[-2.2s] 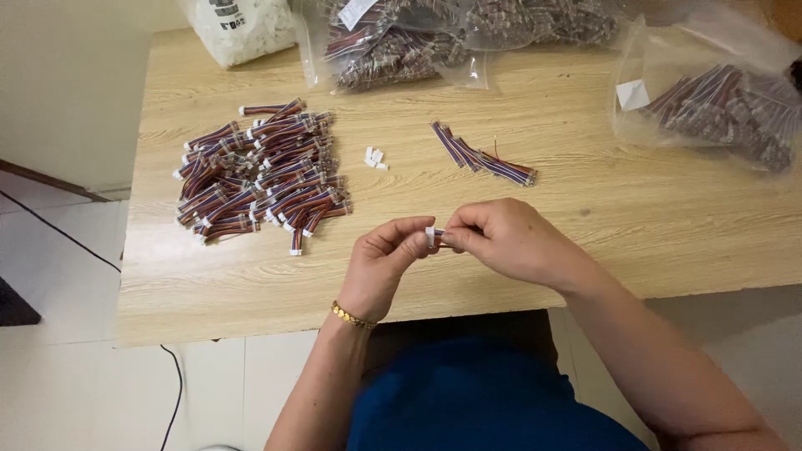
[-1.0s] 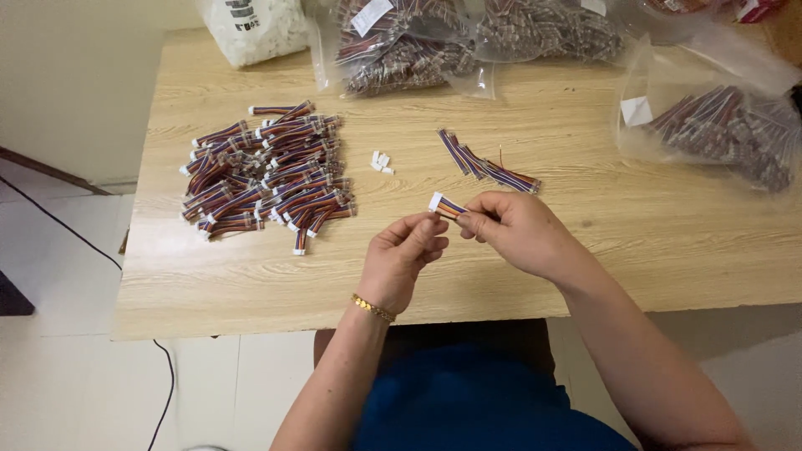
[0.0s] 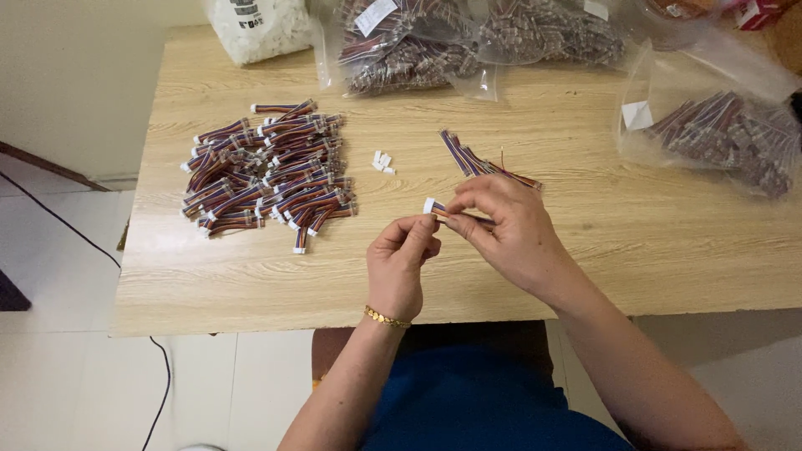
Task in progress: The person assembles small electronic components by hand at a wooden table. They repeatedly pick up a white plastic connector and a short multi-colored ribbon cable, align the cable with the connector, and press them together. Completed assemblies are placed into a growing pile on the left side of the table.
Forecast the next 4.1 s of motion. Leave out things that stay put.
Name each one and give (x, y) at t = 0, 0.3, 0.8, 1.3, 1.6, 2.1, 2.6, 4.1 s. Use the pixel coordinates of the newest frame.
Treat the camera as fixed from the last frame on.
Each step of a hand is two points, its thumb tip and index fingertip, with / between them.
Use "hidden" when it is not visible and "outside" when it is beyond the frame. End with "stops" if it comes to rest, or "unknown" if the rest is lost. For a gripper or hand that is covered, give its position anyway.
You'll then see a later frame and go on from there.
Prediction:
ribbon cable with white connector: (451, 214) (452, 217) (447, 223) (447, 229) stops
right hand: (447, 216)/(447, 210) (451, 222)/(455, 229) (451, 232)/(456, 237) (456, 244)/(463, 250) (458, 239)/(466, 249) (458, 238)/(464, 248) (458, 239)/(467, 250) (454, 246)/(466, 253)

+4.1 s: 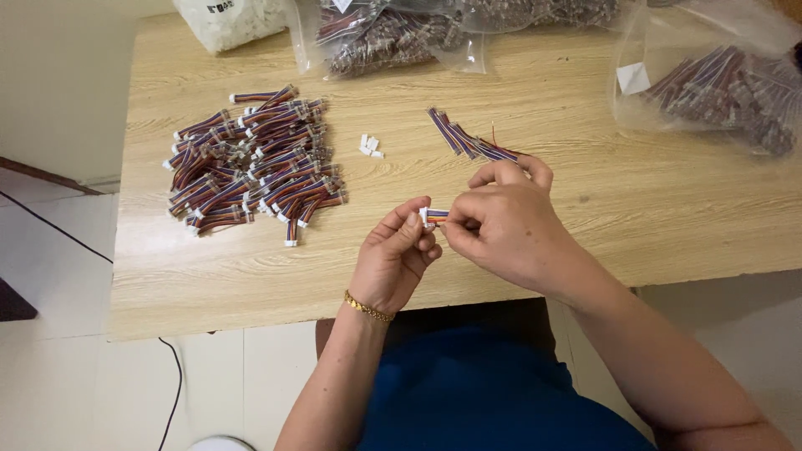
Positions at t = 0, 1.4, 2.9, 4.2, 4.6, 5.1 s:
multi-colored ribbon cable: hidden hidden hidden (509, 156) (510, 156) (529, 128)
left hand: (416, 215)/(428, 201) (423, 217)/(426, 200) (423, 218)/(424, 201) (261, 185)/(254, 176) (269, 201)/(257, 188) (355, 195)/(351, 171)
right hand: (446, 229)/(458, 235) (448, 217)/(456, 224) (441, 217)/(449, 224) (535, 166)/(535, 151) (518, 173)/(528, 158) (556, 131)/(547, 126)

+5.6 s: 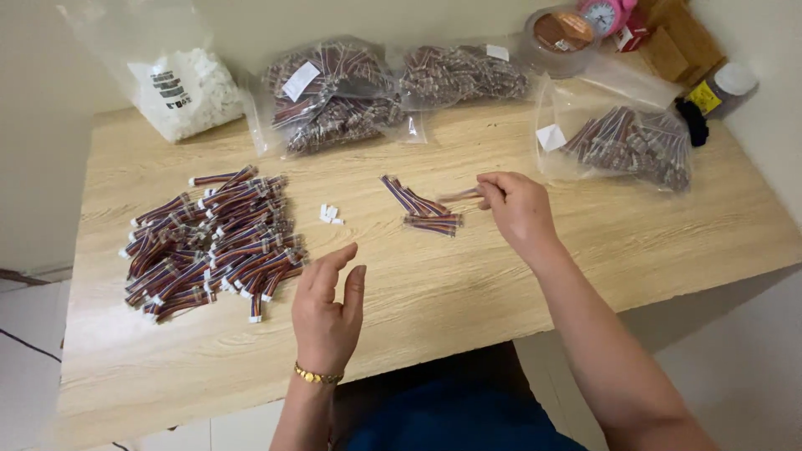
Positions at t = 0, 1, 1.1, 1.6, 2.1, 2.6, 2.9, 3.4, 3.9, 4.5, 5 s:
multi-colored ribbon cable: (464, 194) (411, 257) (411, 258) (415, 259) (409, 268) (403, 273) (401, 272) (401, 270) (398, 260) stops
left hand: (357, 270)/(353, 250) (405, 275)/(411, 274) (406, 275)/(412, 274) (403, 273)/(411, 280) (387, 283)/(392, 290) (392, 279)/(390, 279) (386, 278)/(389, 280) (394, 274)/(391, 266) (402, 270)/(396, 252) (389, 265)/(387, 258) (385, 266)/(387, 259)
right hand: (485, 186)/(478, 181) (413, 255)/(401, 233) (413, 254)/(403, 234) (421, 253)/(412, 235) (429, 250)/(411, 231) (404, 266)/(416, 260) (409, 267)/(421, 263) (404, 269)/(409, 272) (401, 266)/(401, 270) (394, 266)/(391, 268) (391, 266)/(390, 269)

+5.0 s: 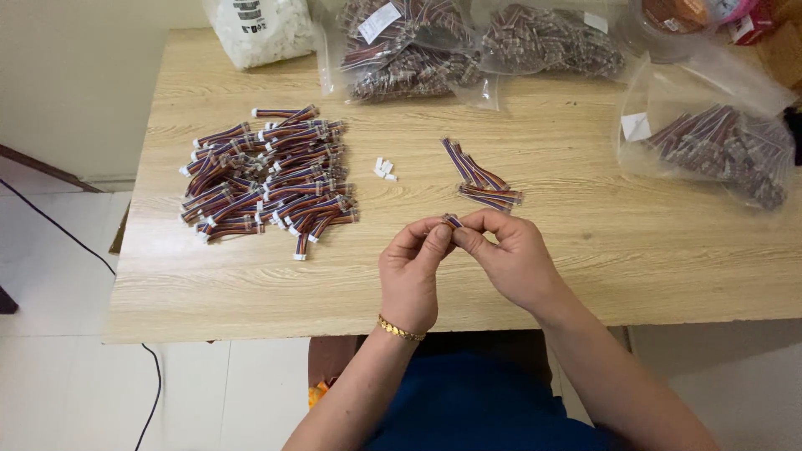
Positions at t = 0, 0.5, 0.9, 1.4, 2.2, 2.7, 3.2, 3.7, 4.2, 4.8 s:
multi-colored ribbon cable: (456, 224) (456, 238) (453, 235) (455, 242) (461, 238) (461, 236) (458, 239) (453, 238) (447, 226) (437, 205)
left hand: (443, 227)/(446, 221) (442, 231)/(445, 229) (416, 220)/(432, 210) (444, 229)/(447, 224) (450, 232)/(451, 234) (450, 231)/(451, 229) (451, 230)/(449, 220) (441, 224)/(445, 227) (399, 210)/(397, 199) (395, 183)/(394, 182)
right hand: (451, 228)/(448, 231) (454, 235)/(457, 243) (456, 236)/(456, 243) (446, 244)/(448, 248) (453, 239)/(451, 243) (455, 239)/(453, 243) (450, 237)/(450, 245) (449, 238)/(445, 243) (446, 223)/(445, 231) (436, 206)/(437, 214)

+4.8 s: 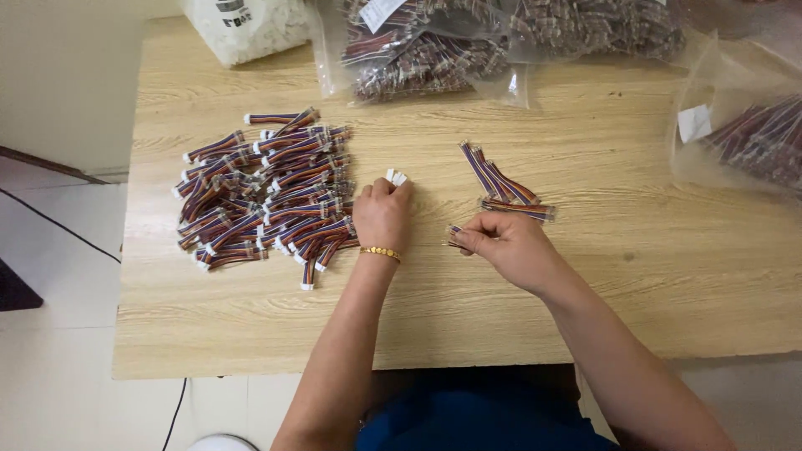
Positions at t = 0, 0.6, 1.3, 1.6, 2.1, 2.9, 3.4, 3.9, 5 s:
multi-colored ribbon cable: (457, 236) (462, 263) (467, 300) (467, 304) (466, 303) (465, 303) (466, 305) stops
left hand: (408, 193)/(407, 192) (424, 235)/(420, 220) (445, 284)/(451, 285) (445, 287)/(453, 286) (447, 285)/(451, 286) (430, 277)/(441, 254) (431, 282)/(443, 258) (435, 284)/(447, 261) (436, 286)/(448, 261)
right hand: (457, 236)/(457, 245) (458, 264)/(461, 271) (468, 300)/(468, 308) (469, 303)/(468, 311) (463, 305)/(463, 306) (467, 304)/(471, 313) (466, 311)/(469, 316) stops

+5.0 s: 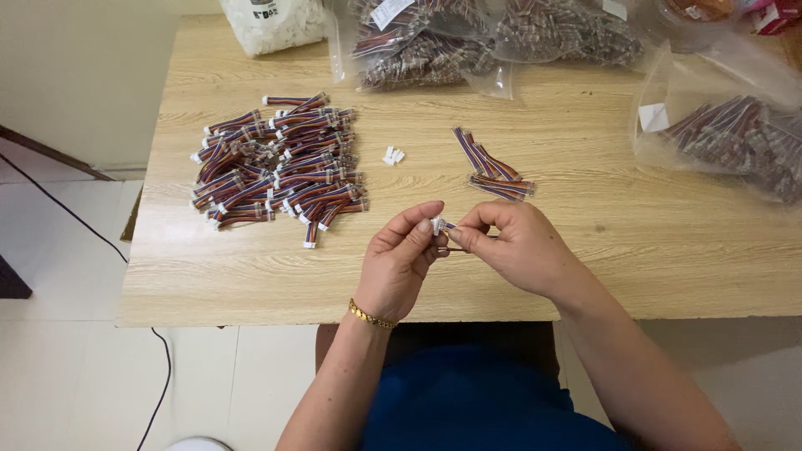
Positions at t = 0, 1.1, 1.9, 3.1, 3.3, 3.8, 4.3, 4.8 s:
multi-colored ribbon cable: (455, 233) (455, 235) (459, 234) (472, 243) (471, 244) stops
left hand: (427, 224)/(438, 206) (430, 228)/(436, 212) (433, 227)/(439, 210) (441, 233)/(448, 215) (442, 235)/(447, 217) (438, 235)/(443, 217) (438, 236)/(440, 213) (436, 240)/(439, 222)
right hand: (453, 235)/(456, 243) (457, 231)/(465, 239) (459, 236)/(458, 239) (472, 239)/(485, 249) (469, 242)/(481, 250) (470, 242)/(478, 251) (465, 240)/(470, 246) (464, 244)/(474, 251)

